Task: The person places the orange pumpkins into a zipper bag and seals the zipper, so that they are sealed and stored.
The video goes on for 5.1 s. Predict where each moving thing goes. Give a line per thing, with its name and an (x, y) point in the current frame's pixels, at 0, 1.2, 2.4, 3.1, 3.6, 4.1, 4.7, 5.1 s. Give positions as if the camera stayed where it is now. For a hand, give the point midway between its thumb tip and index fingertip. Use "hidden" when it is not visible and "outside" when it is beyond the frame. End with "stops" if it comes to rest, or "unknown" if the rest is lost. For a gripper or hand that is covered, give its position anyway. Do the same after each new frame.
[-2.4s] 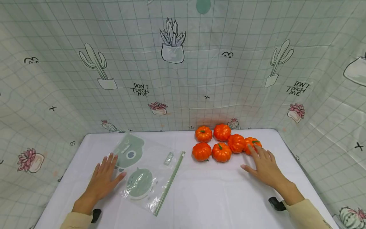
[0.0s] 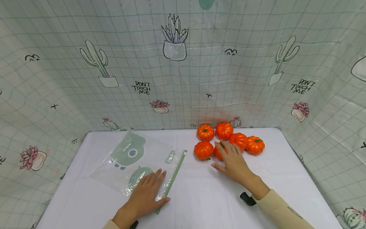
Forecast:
small orange pumpkin: (204, 150) (204, 150) (203, 150) (201, 153) (197, 160) (188, 166) (178, 172) (177, 173)
left hand: (169, 184) (164, 188) (162, 181) (161, 180) (161, 179) (164, 178) (166, 177) (167, 176)
right hand: (215, 153) (204, 151) (203, 149) (202, 153) (198, 160) (190, 166) (180, 172) (178, 173)

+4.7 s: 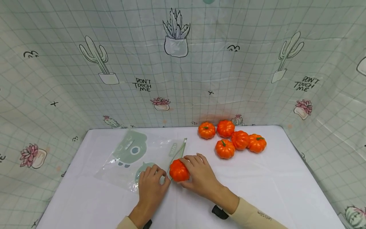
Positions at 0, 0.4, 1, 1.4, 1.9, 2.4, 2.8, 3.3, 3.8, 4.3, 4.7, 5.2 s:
small orange pumpkin: (180, 170) (178, 171) (177, 169) (175, 169) (175, 169) (172, 168) (167, 169) stops
right hand: (181, 170) (179, 171) (178, 167) (178, 167) (181, 169) (179, 170) (179, 170) (197, 162) (218, 154) (228, 149) (228, 149) (226, 151)

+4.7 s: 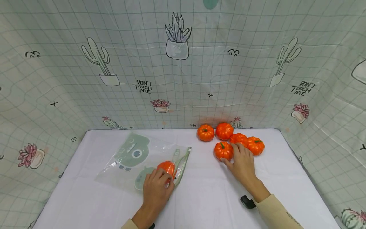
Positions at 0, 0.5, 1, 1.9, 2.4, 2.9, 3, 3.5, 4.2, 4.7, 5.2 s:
small orange pumpkin: (166, 170) (166, 170) (166, 170) (166, 170) (166, 170) (166, 170) (166, 170) (161, 171) (158, 171) (157, 171) (152, 172)
small orange pumpkin: (224, 151) (222, 152) (220, 154) (203, 165) (193, 171) (187, 171) (187, 171) (183, 174) (179, 176) (179, 174) (175, 174)
right hand: (227, 151) (224, 153) (221, 154) (205, 165) (194, 171) (189, 172) (188, 172) (182, 174) (179, 175) stops

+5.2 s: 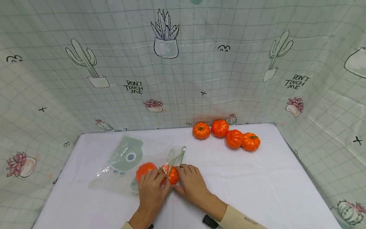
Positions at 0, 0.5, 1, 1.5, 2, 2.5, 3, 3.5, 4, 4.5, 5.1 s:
small orange pumpkin: (147, 174) (141, 175) (137, 175) stops
small orange pumpkin: (170, 174) (164, 175) (159, 177) stops
small orange pumpkin: (201, 131) (201, 131) (201, 131) (201, 131) (201, 131) (201, 131) (201, 131) (201, 131) (199, 136) (195, 145) (191, 164)
right hand: (175, 175) (174, 176) (181, 171) (201, 151) (206, 140) (203, 134) (202, 133) (201, 132) (200, 135) (197, 145) (193, 164)

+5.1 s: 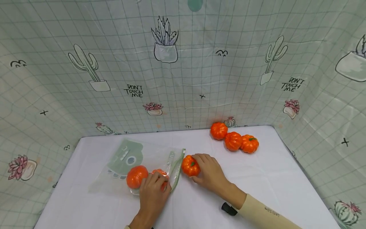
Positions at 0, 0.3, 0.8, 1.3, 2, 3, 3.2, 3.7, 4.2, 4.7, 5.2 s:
small orange pumpkin: (137, 177) (137, 177) (137, 177) (134, 177) (131, 176) (127, 175) (125, 175) (121, 174) (116, 173) stops
small orange pumpkin: (159, 179) (159, 179) (159, 179) (154, 179) (149, 179) (147, 179) (145, 179) (140, 179) (135, 179) stops
small orange pumpkin: (191, 165) (184, 176) (179, 180) (176, 183) (173, 182) (171, 181) (168, 181) (163, 181) (159, 182) stops
right hand: (193, 166) (187, 176) (179, 180) (176, 182) (175, 181) (176, 179) (174, 180) (172, 180) (172, 182) (189, 169) (209, 159)

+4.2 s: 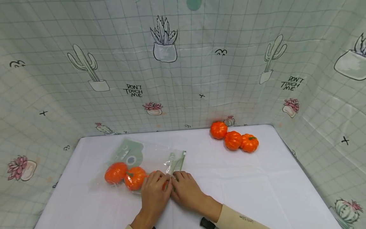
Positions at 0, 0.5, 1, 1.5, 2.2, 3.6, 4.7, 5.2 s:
right hand: (172, 182) (189, 169) (209, 159) (225, 155) (241, 150) (252, 144) (249, 143) (249, 143)

